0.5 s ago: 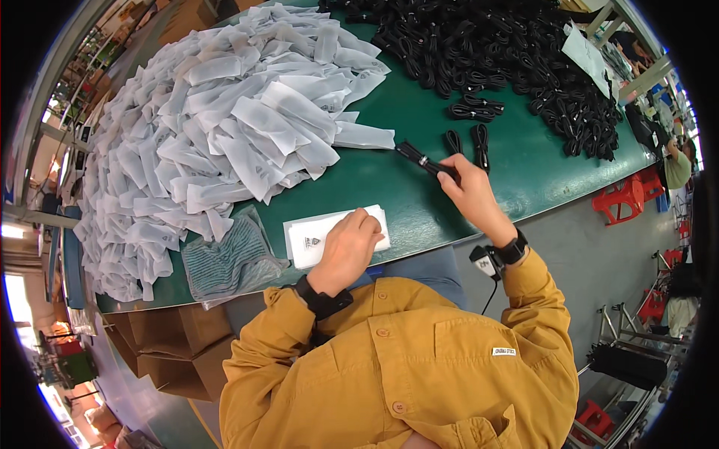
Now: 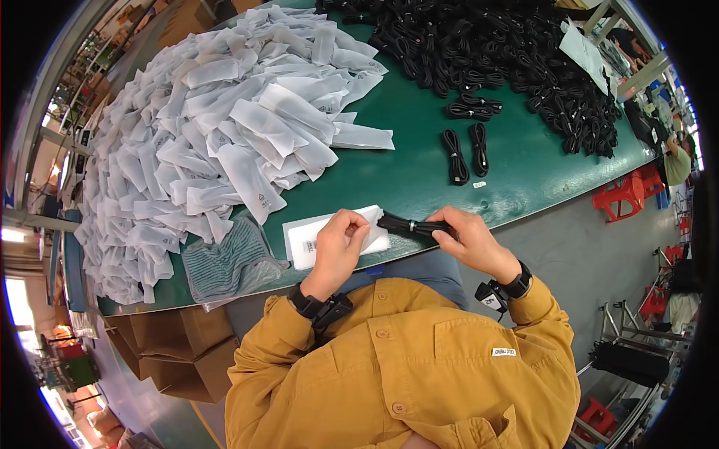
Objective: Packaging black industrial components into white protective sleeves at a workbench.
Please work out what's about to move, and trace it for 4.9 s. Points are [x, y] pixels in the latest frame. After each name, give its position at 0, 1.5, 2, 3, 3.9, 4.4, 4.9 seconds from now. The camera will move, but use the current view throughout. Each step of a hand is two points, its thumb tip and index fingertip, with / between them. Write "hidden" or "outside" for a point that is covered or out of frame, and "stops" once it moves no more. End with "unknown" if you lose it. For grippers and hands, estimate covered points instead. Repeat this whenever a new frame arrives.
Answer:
coiled black cable: [455, 156] [428, 191] [414, 227] hidden hidden hidden hidden
coiled black cable: [479, 149] [479, 149] [479, 149] [479, 149] [421, 202] [406, 230] [391, 238]
white protective sleeve: [335, 235] [253, 143] stops
white protective sleeve: hidden [335, 236] [334, 236] [301, 165] [295, 184] stops
left hand: [366, 229]/[363, 226] [381, 231]/[378, 225] [370, 228]/[367, 227] [270, 150]/[286, 146] [377, 230]/[370, 228] [363, 224]/[361, 221] [362, 213]/[361, 214]
right hand: [436, 232]/[432, 223] [440, 186]/[434, 176] [418, 232]/[415, 216] [435, 173]/[432, 152] [448, 210]/[435, 193] [439, 237]/[418, 221] [417, 223]/[397, 220]

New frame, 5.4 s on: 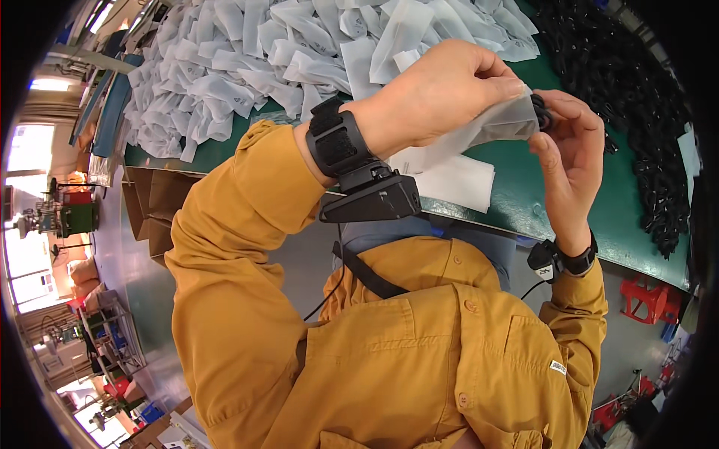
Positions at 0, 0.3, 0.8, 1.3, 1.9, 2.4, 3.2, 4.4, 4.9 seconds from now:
white protective sleeve: [472, 132] [484, 118] hidden hidden hidden hidden hidden hidden hidden
left hand: [517, 94]/[507, 98] [502, 67]/[504, 78] outside outside outside outside [576, 152]/[574, 142] unknown
right hand: [537, 132]/[548, 99] [526, 114]/[521, 99] [382, 177]/[376, 153] [374, 74]/[353, 115] [335, 209]/[329, 179] [348, 251]/[322, 229] [490, 274]/[454, 243] [274, 390]/[262, 386] [268, 404]/[271, 406]

